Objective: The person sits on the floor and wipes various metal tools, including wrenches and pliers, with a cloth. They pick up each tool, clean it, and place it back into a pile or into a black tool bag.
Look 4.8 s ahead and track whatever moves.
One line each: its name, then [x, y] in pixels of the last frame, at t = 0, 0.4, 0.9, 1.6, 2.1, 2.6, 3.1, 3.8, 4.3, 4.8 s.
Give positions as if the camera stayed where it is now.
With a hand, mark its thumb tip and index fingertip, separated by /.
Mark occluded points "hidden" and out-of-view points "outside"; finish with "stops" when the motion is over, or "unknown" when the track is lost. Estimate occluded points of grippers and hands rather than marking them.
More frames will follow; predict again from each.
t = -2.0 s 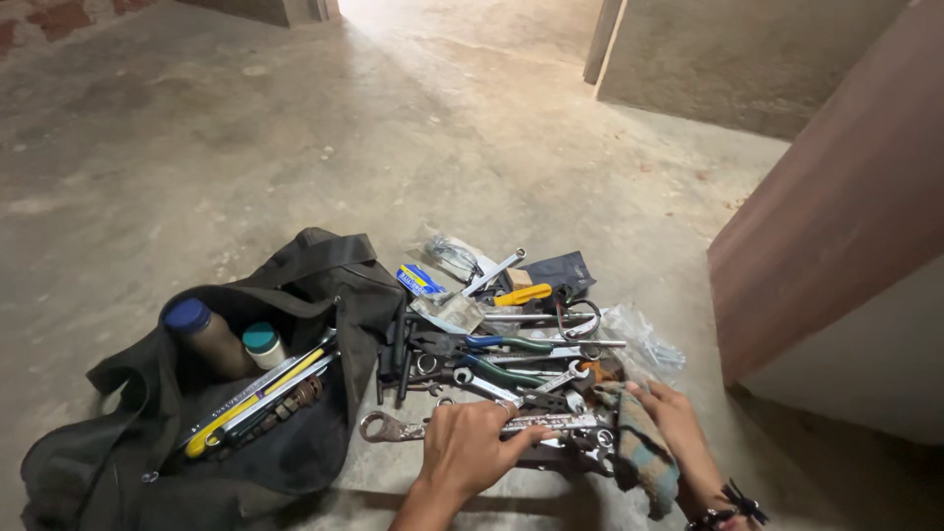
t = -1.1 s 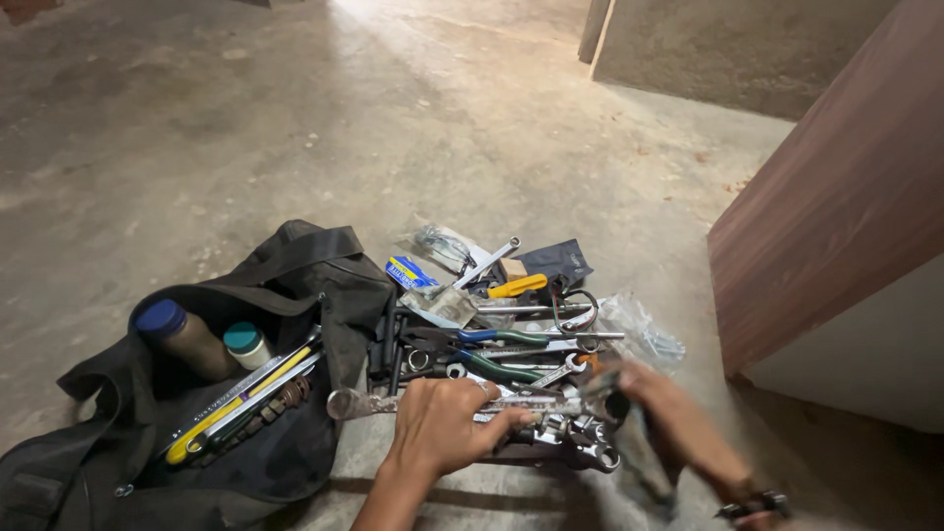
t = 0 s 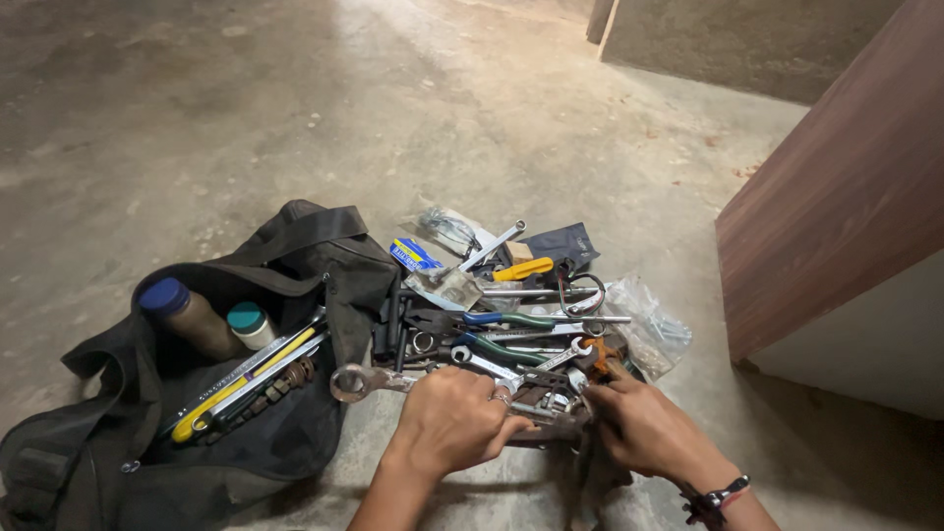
large double-ended ring wrench: [469, 395] [460, 396] [460, 398] [451, 403] [474, 403] [457, 398] [463, 402] [478, 405] [476, 407] [495, 405]
teal and tan striped cloth: [596, 457] [567, 437] [560, 424] [553, 479] [596, 412] [559, 445] [577, 454] [614, 429] [595, 419] [601, 422]
left hand: [525, 430]/[484, 420] [514, 419]/[479, 408] [516, 417]/[485, 401] [504, 433]/[465, 419] [532, 405]/[503, 386] [506, 414]/[478, 398] [521, 425]/[486, 408] [528, 406]/[497, 391] [531, 416]/[501, 390] [545, 400]/[511, 392]
right hand: [607, 426]/[584, 387] [587, 409]/[592, 385] [603, 391]/[610, 388] [582, 434]/[577, 417] [622, 372]/[611, 361] [598, 397]/[601, 383] [601, 416]/[599, 400] [655, 373]/[633, 359] [620, 381]/[627, 369] [652, 377]/[649, 357]

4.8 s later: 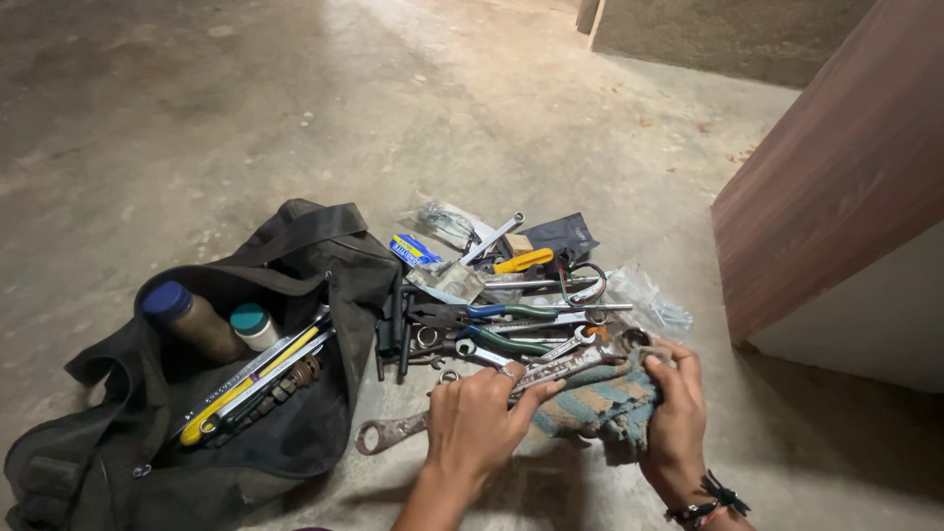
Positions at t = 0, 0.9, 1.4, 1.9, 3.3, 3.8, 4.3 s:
large double-ended ring wrench: [504, 392] [534, 416] [517, 393] [538, 393] [514, 404] [537, 396] [536, 385]
teal and tan striped cloth: [608, 407] [621, 394] [618, 386] [604, 385] [603, 377] [657, 345] [557, 373]
left hand: [554, 386]/[519, 379] [568, 392]/[546, 419] [536, 374]/[506, 419] [555, 376]/[530, 426] [538, 384]/[507, 426] [545, 392]/[529, 409] [542, 349]/[532, 405]
right hand: [658, 361]/[653, 341] [671, 335]/[654, 337] [600, 373]/[624, 324] [623, 343]/[628, 340] [596, 372]/[601, 340] [709, 312]/[708, 310] [555, 397]/[563, 344]

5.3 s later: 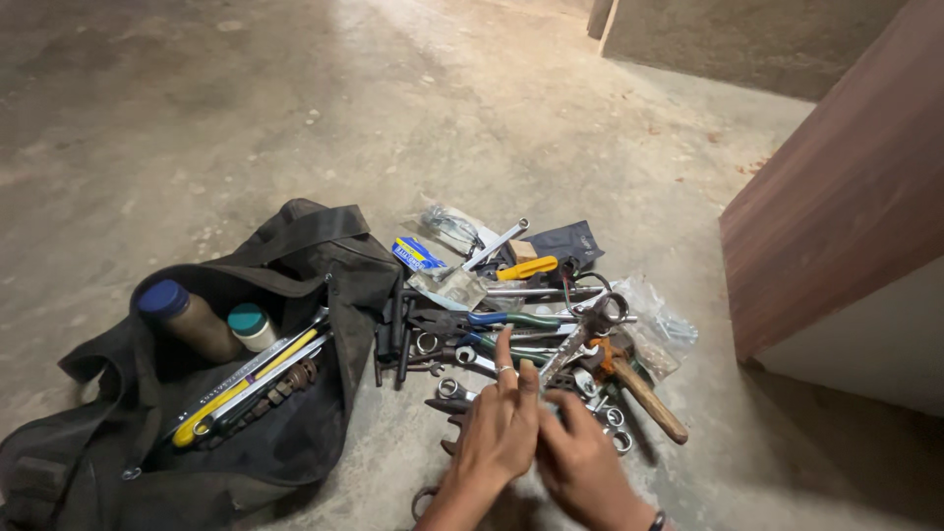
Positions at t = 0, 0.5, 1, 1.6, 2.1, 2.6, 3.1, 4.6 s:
large double-ended ring wrench: [534, 392] [539, 390] [537, 390] [550, 409] [549, 390] [533, 395] [533, 397] [527, 407]
teal and tan striped cloth: [550, 417] [553, 408] [554, 406] [611, 372] [594, 373] [554, 387] stops
left hand: [536, 361]/[497, 328] [545, 366]/[509, 340] [551, 374]/[512, 336] [616, 454]/[556, 349] [576, 404]/[529, 339] [505, 350]/[551, 360] [515, 355]/[558, 379] [509, 370]/[532, 428]
right hand: [538, 439]/[531, 405] [541, 438]/[533, 402] [540, 432]/[537, 405] [614, 370]/[621, 333] [594, 391]/[591, 344] [567, 417]/[552, 378] [556, 423]/[541, 391] [559, 425]/[539, 382]

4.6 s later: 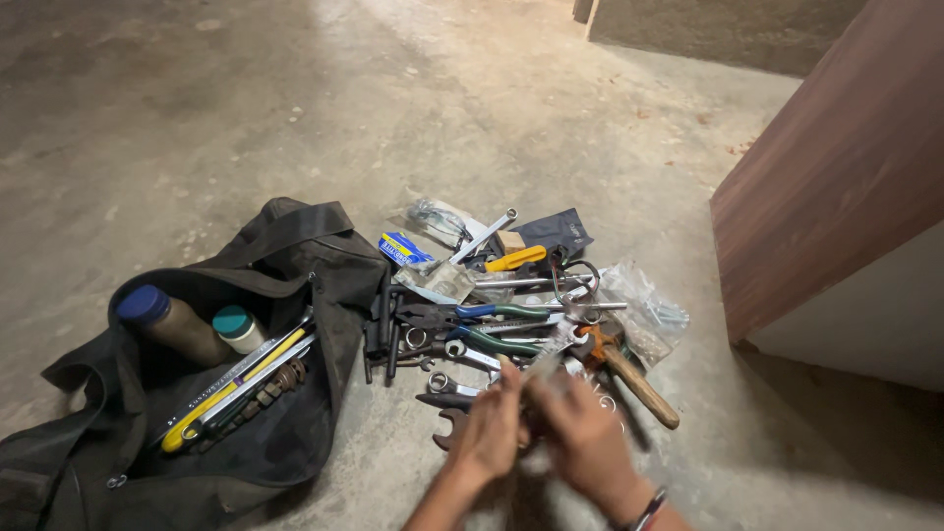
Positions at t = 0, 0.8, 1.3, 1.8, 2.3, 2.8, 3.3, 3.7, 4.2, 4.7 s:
large double-ended ring wrench: [519, 401] [535, 393] [575, 411] [563, 390] [593, 393] [588, 394] [512, 399] [536, 377] [482, 378] [575, 403]
teal and tan striped cloth: [541, 386] [568, 378] [613, 383] [665, 347] [651, 321] [580, 360] [576, 390] [560, 391] [598, 347] [650, 320]
left hand: [499, 365]/[525, 422] [530, 372]/[511, 333] [585, 403]/[549, 372] [550, 380]/[548, 409] [570, 415]/[570, 416] [570, 411]/[548, 426] [527, 408]/[495, 377] [525, 361]/[536, 359] [469, 343]/[500, 360] [588, 409]/[573, 414]
right hand: [552, 418]/[530, 377] [581, 397]/[566, 356] [628, 346]/[650, 335] [668, 340]/[667, 301] [632, 335]/[643, 315] [564, 391]/[567, 357] [556, 416]/[551, 364] [555, 382]/[551, 363] [585, 377]/[597, 322] [650, 328]/[650, 301]

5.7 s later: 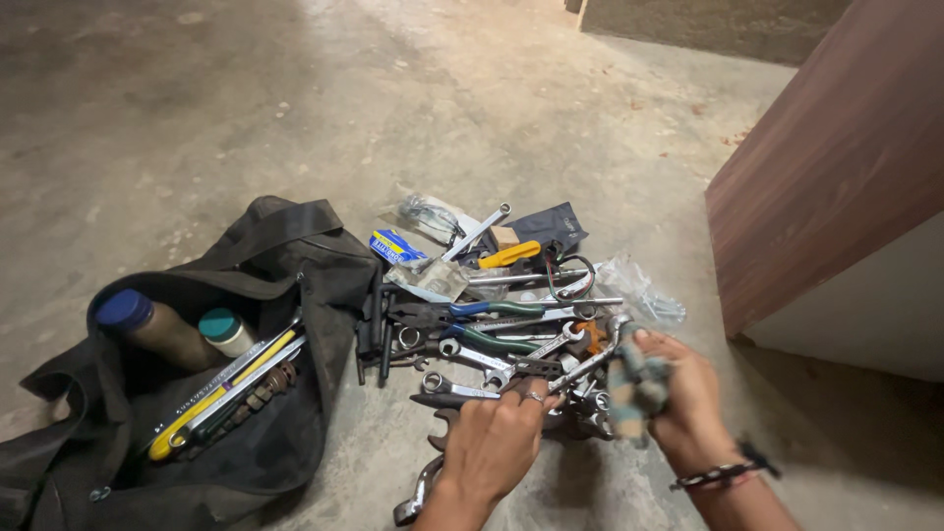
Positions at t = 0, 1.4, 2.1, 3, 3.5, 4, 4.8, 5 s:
large double-ended ring wrench: [524, 406] [490, 412] [487, 399] [523, 432] [501, 423] [530, 438] [497, 402] [488, 393]
teal and tan striped cloth: [634, 383] [624, 337] [637, 349] [645, 416] [553, 373] [637, 389] [620, 376] [549, 404]
left hand: [553, 399]/[535, 403] [536, 400]/[513, 395] [528, 389]/[502, 392] [549, 441]/[543, 433] [528, 427]/[516, 421] [547, 453]/[542, 443] [522, 403]/[502, 381] [521, 395]/[498, 373]
right hand: [646, 331]/[633, 329] [604, 343]/[607, 327] [650, 331]/[646, 302] [614, 349]/[626, 399] [539, 391]/[546, 368] [634, 329]/[635, 351] [642, 319]/[611, 336] [564, 343]/[542, 339]

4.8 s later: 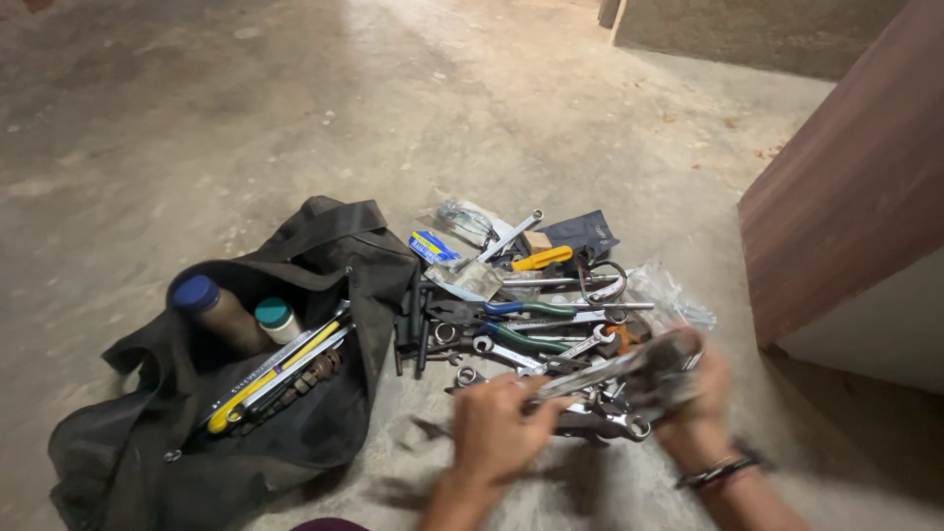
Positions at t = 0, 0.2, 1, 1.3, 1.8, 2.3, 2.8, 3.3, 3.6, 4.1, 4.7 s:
large double-ended ring wrench: [553, 389] [551, 379] [333, 340] [247, 389] [254, 363] [275, 337] [241, 347] stops
teal and tan striped cloth: [659, 383] [588, 406] [464, 285] [419, 328] [364, 394] [353, 392] [343, 372] [360, 383] [370, 394] [382, 416] [521, 355]
black fabric tool bag: [243, 375] [243, 375] [243, 375] [243, 375] [192, 380] [197, 375] [220, 357] [198, 364] [202, 364] [205, 384] [209, 383]
left hand: [568, 398]/[547, 377] [567, 390]/[544, 369] [360, 324]/[351, 318] [276, 369]/[262, 369] [304, 336]/[299, 334] [282, 345]/[273, 338] [229, 421]/[193, 366] [165, 466]/[174, 385] [179, 474]/[168, 416] [280, 416]/[261, 392] [502, 342]/[491, 321]
right hand: [684, 329]/[651, 344] [605, 348]/[583, 343] [415, 253]/[427, 276] [372, 300]/[396, 309] [335, 367]/[360, 365] [334, 350]/[341, 365] [324, 326]/[330, 343] [335, 337]/[350, 339] [346, 356]/[358, 360] [348, 373]/[365, 387] [499, 338]/[513, 325]

